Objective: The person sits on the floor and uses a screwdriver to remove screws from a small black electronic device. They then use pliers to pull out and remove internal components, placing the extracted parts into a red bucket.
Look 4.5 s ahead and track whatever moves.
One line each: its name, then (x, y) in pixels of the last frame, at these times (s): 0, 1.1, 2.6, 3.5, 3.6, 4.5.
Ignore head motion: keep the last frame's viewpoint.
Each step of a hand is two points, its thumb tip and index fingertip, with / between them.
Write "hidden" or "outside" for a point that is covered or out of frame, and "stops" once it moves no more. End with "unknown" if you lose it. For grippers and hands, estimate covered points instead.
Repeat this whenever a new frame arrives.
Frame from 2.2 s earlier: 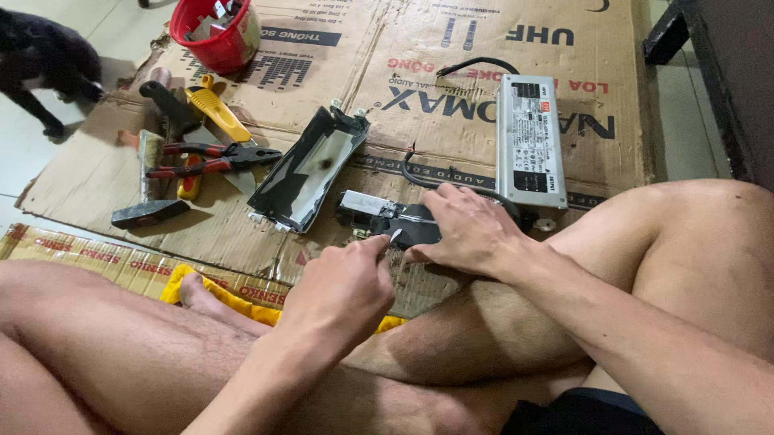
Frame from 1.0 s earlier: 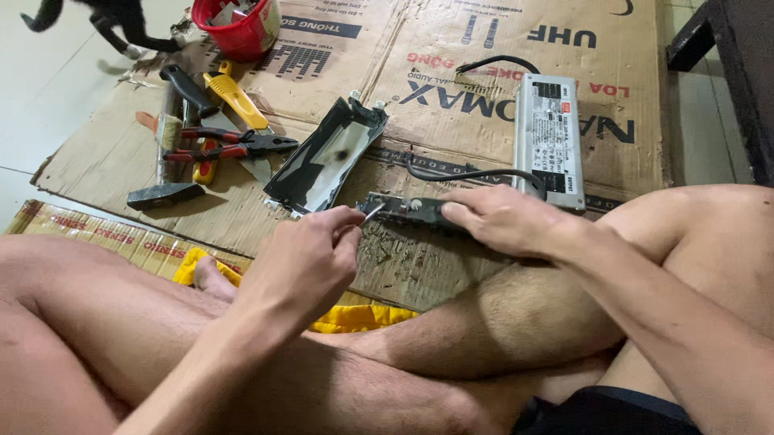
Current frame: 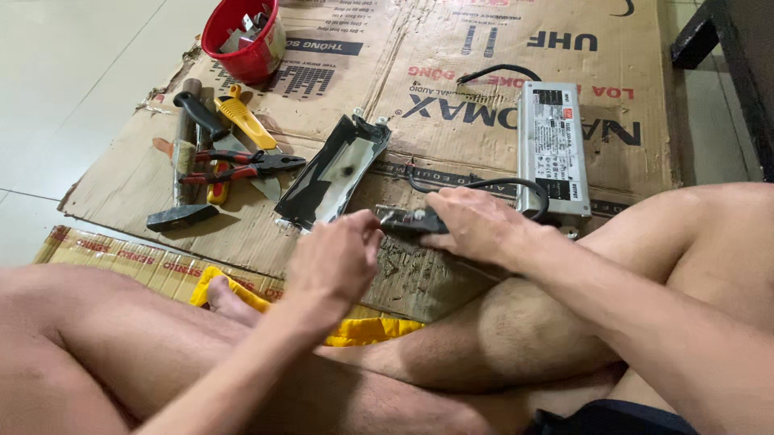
orange-handled screwdriver: (377, 226) (380, 227) (363, 238) (362, 241) (365, 236) (361, 242)
left hand: (382, 242)/(387, 238) (378, 241)/(380, 242) (360, 237)/(364, 240) (355, 250)/(363, 249) (353, 245)/(363, 244) (353, 245)/(358, 244)

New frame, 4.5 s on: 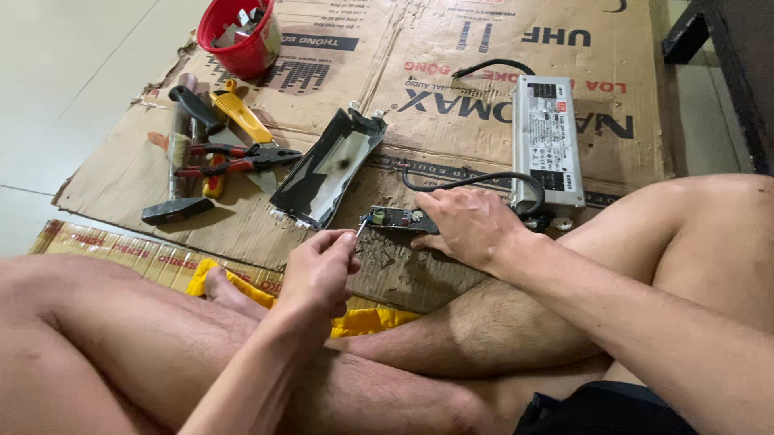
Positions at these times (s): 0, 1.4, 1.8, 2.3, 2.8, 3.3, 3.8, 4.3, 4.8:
black electronic circuit module: (418, 220) (421, 223) (420, 225) (420, 225) (418, 223) (414, 229) (429, 232) (436, 224) (424, 227)
orange-handled screwdriver: (358, 233) (365, 197) (365, 197) (368, 202) (389, 196) (382, 190) (349, 225) (370, 230) (392, 236)
left hand: (350, 237)/(355, 235) (391, 229)/(374, 215) (377, 223)/(373, 209) (372, 226)/(374, 221) (359, 210)/(378, 206) (358, 194)/(361, 196) (362, 238)/(363, 238) (407, 261)/(413, 266) (379, 258)/(390, 261)
right hand: (415, 245)/(423, 210) (425, 242)/(423, 211) (414, 247)/(423, 213) (410, 248)/(422, 212) (414, 234)/(416, 205) (412, 249)/(411, 208) (422, 255)/(431, 214) (447, 260)/(457, 205) (411, 256)/(427, 202)

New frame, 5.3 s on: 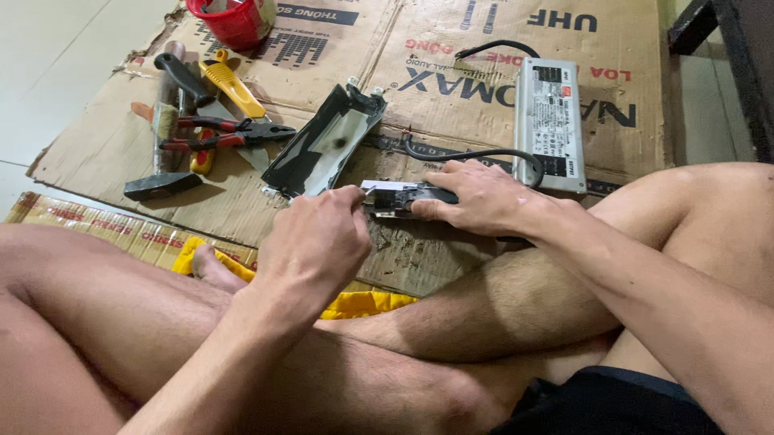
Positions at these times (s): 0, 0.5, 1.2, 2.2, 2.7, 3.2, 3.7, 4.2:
black electronic circuit module: (426, 199) (422, 197) (418, 193) (418, 210) stops
orange-handled screwdriver: (365, 195) (368, 196) (356, 212) (367, 203) (368, 206) (367, 206) (367, 217) (367, 229)
left hand: (354, 208)/(365, 205) (358, 203)/(372, 211) (346, 217)/(359, 211) (356, 212)/(362, 227) (355, 208)/(361, 218) (354, 208)/(360, 217) (360, 187)/(361, 186) (359, 238)/(373, 236)
right hand: (407, 205)/(421, 184) (405, 203)/(421, 188) (406, 197)/(419, 185) (405, 232)/(416, 194) (402, 235)/(420, 201) (432, 213)/(418, 193) (408, 237)/(417, 196) (410, 235)/(413, 189)

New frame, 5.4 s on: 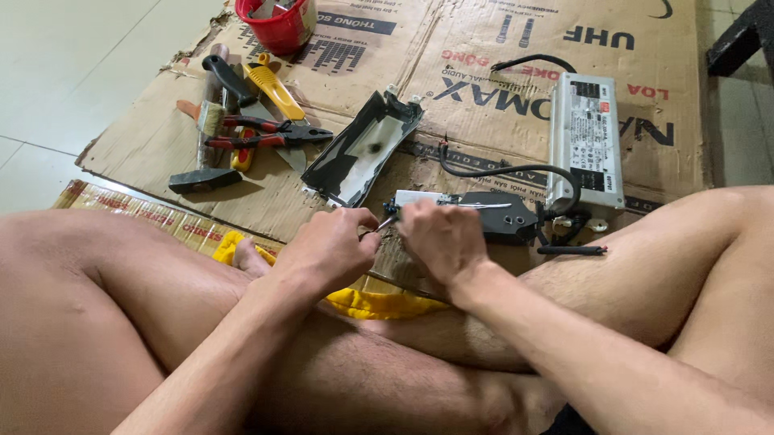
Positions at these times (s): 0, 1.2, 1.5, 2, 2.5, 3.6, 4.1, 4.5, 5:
black electronic circuit module: (474, 215) (446, 214) (443, 216) (444, 214) (442, 215) (445, 215) (448, 213) (455, 213) (459, 209)
orange-handled screwdriver: (379, 226) (381, 217) (386, 214) (394, 216) hidden (401, 217) (385, 220) (377, 205) (393, 199)
left hand: (377, 235)/(380, 230) (369, 225)/(382, 224) (379, 231)/(388, 231) (383, 250)/(383, 225) (386, 238)/(384, 219) (382, 236)/(390, 228) (368, 225)/(373, 220) (392, 214)/(386, 227) (402, 214)/(402, 215)
right hand: (401, 234)/(415, 229) (421, 230)/(438, 195) (420, 233)/(436, 198) (422, 232)/(437, 200) (427, 231)/(440, 200) (419, 231)/(437, 198) (435, 238)/(443, 198) (434, 229)/(446, 202) (440, 216)/(447, 199)

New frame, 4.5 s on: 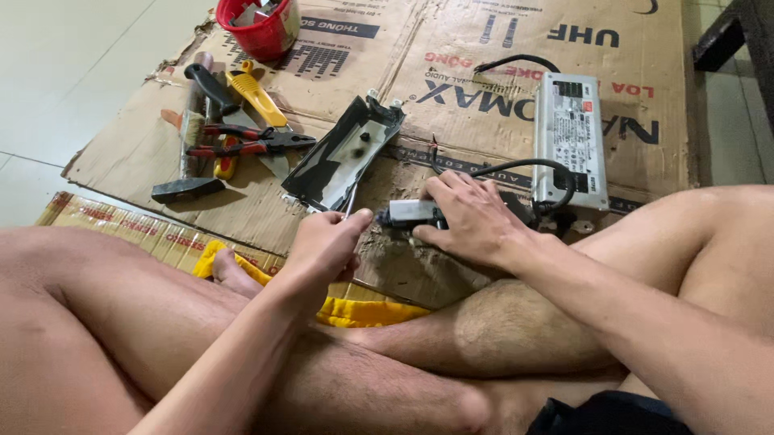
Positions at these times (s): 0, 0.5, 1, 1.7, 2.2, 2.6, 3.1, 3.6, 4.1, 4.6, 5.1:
black electronic circuit module: (435, 216) (438, 212) (448, 180) (449, 195) (448, 192) (451, 190) (449, 194) (451, 186) (457, 173) (446, 190) (442, 193)
orange-handled screwdriver: (348, 211) (365, 206) (410, 246) stops
red and black pliers: (252, 141) (252, 141) (252, 141) (273, 164) (309, 168) (343, 211) (347, 214) (356, 212) (367, 238) (328, 198) (334, 209)
left hand: (370, 219)/(367, 232) (381, 218)/(382, 219) (340, 178)/(331, 190) (274, 203)/(251, 160) (285, 203)/(290, 188) (325, 242)/(322, 224) (330, 240)/(325, 225) (351, 235)/(335, 245) (391, 198)/(408, 227) (311, 223)/(308, 216) (324, 228)/(324, 217)
right hand: (414, 233)/(427, 205) (419, 220)/(426, 202) (429, 190)/(444, 175) (428, 205)/(442, 185) (433, 200)/(443, 180) (433, 200)/(447, 179) (430, 204)/(444, 182) (433, 196)/(444, 177) (441, 174)/(457, 160) (428, 197)/(434, 182) (430, 198)/(439, 185)

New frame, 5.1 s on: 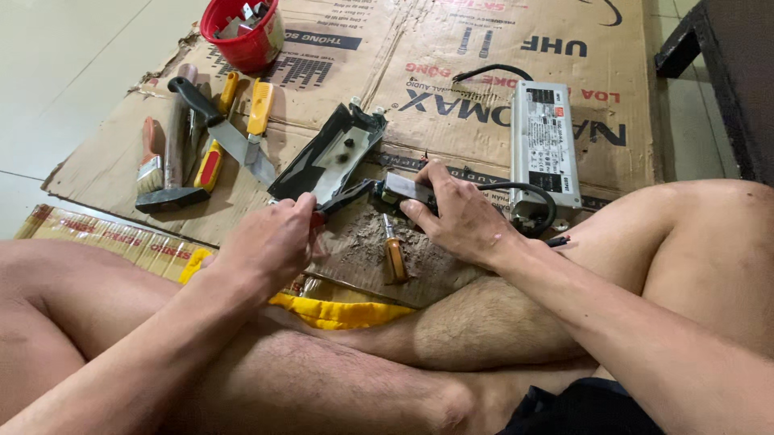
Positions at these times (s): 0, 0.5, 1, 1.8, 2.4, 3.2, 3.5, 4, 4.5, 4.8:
black electronic circuit module: (421, 196) (428, 180) (420, 184) (426, 165) (418, 172) (441, 199) (440, 198) (433, 169) (425, 175) (423, 173)
red and black pliers: (317, 214) (337, 237) (327, 206) (373, 222) (352, 224) (335, 206) (343, 210) (341, 231) (329, 285) (325, 262)
left hand: (307, 233)/(308, 222) (368, 209)/(373, 243) (331, 224)/(315, 227) (374, 183)/(399, 205) (382, 195)/(381, 223) (357, 216)/(345, 229) (360, 225)/(354, 236) (341, 252)/(319, 248) (362, 219)/(366, 210) (374, 200)/(373, 203)
right hand: (409, 201)/(418, 188) (416, 181)/(423, 170) (410, 187)/(419, 178) (426, 158)/(432, 160) (404, 177)/(421, 166) (415, 164)/(415, 172) (416, 161)/(418, 168) (422, 155)/(431, 162) (401, 177)/(424, 169) (404, 177)/(426, 170)

